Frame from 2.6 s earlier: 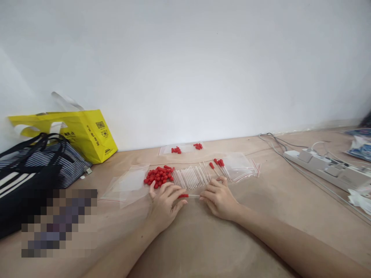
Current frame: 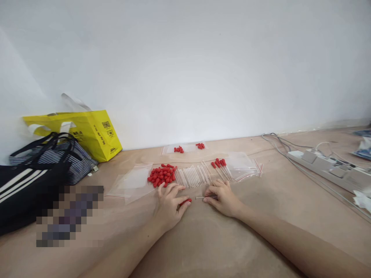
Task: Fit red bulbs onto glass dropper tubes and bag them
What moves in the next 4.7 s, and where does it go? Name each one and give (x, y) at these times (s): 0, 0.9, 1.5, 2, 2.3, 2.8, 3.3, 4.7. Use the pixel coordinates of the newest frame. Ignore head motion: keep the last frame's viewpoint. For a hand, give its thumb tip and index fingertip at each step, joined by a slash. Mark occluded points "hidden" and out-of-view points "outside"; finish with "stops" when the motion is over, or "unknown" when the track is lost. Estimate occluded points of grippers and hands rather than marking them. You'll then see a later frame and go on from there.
left hand: (189, 201)/(191, 200) (188, 195)/(191, 196) (190, 201)/(192, 204) (189, 200)/(194, 197) (191, 199)/(194, 199) (192, 203)/(194, 204) (189, 200)/(191, 203) (178, 166)/(173, 167)
right hand: (205, 198)/(207, 199) (201, 197)/(199, 199) (200, 203)/(198, 206) (204, 200)/(202, 200) (204, 201)/(203, 202) (201, 202)/(201, 205) (200, 202)/(199, 201) (212, 168)/(212, 168)

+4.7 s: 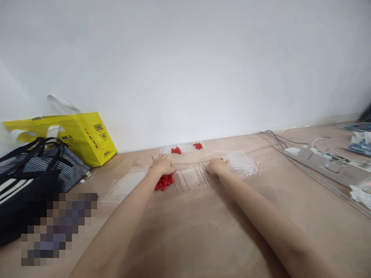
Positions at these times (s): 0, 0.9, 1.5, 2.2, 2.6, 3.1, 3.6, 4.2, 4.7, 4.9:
red rubber bulb: hidden (183, 206) (185, 202) (187, 202) (189, 205) (188, 208) (185, 206) (217, 162) hidden hidden
clear glass dropper tube: hidden (204, 199) (201, 198) (196, 202) (196, 204) (195, 207) (195, 204) (223, 170) hidden hidden
left hand: (176, 168)/(171, 170) (184, 205)/(184, 205) (184, 203)/(187, 204) (187, 202)/(190, 205) (188, 205)/(191, 210) (189, 207)/(191, 212) (189, 207)/(189, 207) (177, 200)/(178, 187) (178, 200)/(178, 190) (179, 198)/(177, 191)
right hand: (211, 169)/(211, 168) (214, 199)/(217, 199) (207, 198)/(208, 201) (204, 204)/(200, 208) (207, 205)/(201, 209) (202, 207)/(197, 211) (199, 204)/(196, 204) (220, 167)/(219, 166) stops

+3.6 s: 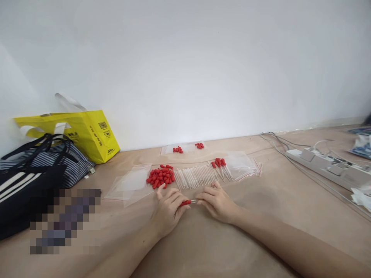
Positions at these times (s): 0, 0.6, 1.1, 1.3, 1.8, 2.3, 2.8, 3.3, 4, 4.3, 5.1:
red rubber bulb: (185, 203) (217, 161) hidden hidden hidden hidden hidden hidden hidden hidden hidden
clear glass dropper tube: (195, 202) (223, 169) hidden hidden hidden hidden hidden hidden hidden hidden hidden
red rubber bulb: hidden hidden hidden hidden hidden hidden (181, 160) (188, 198) (184, 198) (186, 198) (188, 196)
left hand: (189, 205)/(189, 205) (178, 198)/(179, 185) (179, 198)/(179, 188) (179, 196)/(178, 189) (160, 161)/(162, 163) unknown
right hand: (199, 202)/(196, 202) (220, 167)/(220, 166) (219, 168)/(220, 167) (218, 168)/(219, 168) (217, 172)/(219, 177) (217, 174)/(217, 175) (220, 175)/(217, 177) (220, 175)/(218, 177) (208, 196)/(212, 194) (202, 200)/(205, 197) (201, 197)/(197, 198)

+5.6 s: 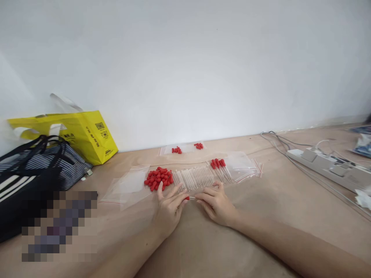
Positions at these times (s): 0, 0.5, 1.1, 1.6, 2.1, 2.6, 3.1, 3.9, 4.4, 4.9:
red rubber bulb: (187, 198) (189, 204) (185, 203) (186, 205) (186, 203) (222, 162) hidden hidden hidden hidden
clear glass dropper tube: (194, 198) (194, 203) (196, 202) (195, 203) (195, 203) (226, 170) hidden hidden hidden hidden
red rubber bulb: hidden hidden hidden hidden hidden hidden hidden (167, 166) (182, 205) (182, 205)
left hand: (185, 199)/(191, 198) (187, 202)/(193, 204) (188, 202)/(189, 203) (188, 205)/(189, 208) (186, 203)/(189, 198) (177, 196)/(178, 186) (176, 195)/(176, 189) (167, 169)/(168, 170) (182, 207)/(184, 206) (182, 207)/(185, 207)
right hand: (200, 201)/(196, 202) (200, 205)/(194, 206) (204, 200)/(201, 202) (201, 202)/(200, 207) (202, 201)/(202, 202) (226, 169)/(226, 167) (213, 166)/(214, 169) (213, 167)/(212, 169) (210, 173)/(213, 174) (208, 176)/(211, 181)

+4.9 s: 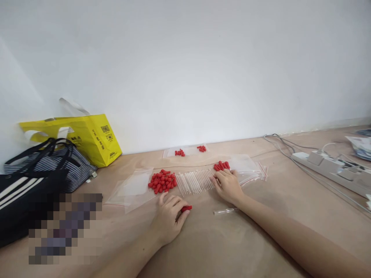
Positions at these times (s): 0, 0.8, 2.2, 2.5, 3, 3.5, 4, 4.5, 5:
red rubber bulb: (187, 208) (187, 202) (192, 207) (193, 209) (188, 202) (188, 202) (221, 166) hidden hidden
clear glass dropper tube: hidden (198, 198) (198, 206) (198, 207) (199, 200) (199, 201) (224, 174) hidden hidden
left hand: (187, 210)/(189, 210) (188, 203)/(189, 204) (192, 207)/(194, 210) (194, 206)/(197, 211) (190, 203)/(191, 203) (190, 201)/(191, 203) (182, 198)/(184, 188) (173, 186)/(173, 183) (168, 170)/(165, 172)
right hand: (212, 179)/(215, 184) (204, 199)/(203, 201) (204, 205)/(204, 210) (203, 205)/(202, 211) (207, 200)/(203, 202) (205, 201)/(204, 204) (222, 173)/(221, 174) (217, 174)/(219, 176) (219, 174)/(219, 176)

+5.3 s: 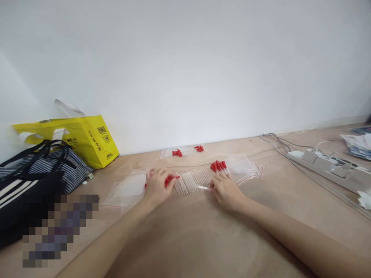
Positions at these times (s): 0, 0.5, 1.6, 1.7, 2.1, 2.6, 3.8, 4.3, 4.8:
red rubber bulb: (175, 178) (185, 206) (187, 202) (188, 202) (189, 206) (190, 208) (189, 206) (190, 207) (189, 193)
clear glass dropper tube: (205, 188) (200, 203) (196, 202) (196, 202) (196, 206) (196, 207) (196, 204) (196, 206) (201, 193)
left hand: (174, 179)/(173, 180) (186, 206)/(188, 207) (187, 202)/(192, 202) (187, 203)/(191, 204) (188, 204)/(193, 208) (189, 207)/(194, 211) (189, 206)/(194, 209) (189, 206)/(194, 211) (186, 201)/(186, 191)
right hand: (211, 187)/(212, 188) (204, 205)/(207, 203) (203, 203)/(201, 205) (202, 204)/(202, 207) (203, 207)/(200, 210) (204, 210)/(203, 214) (210, 205)/(195, 204) (203, 206)/(194, 206) (206, 191)/(205, 192)

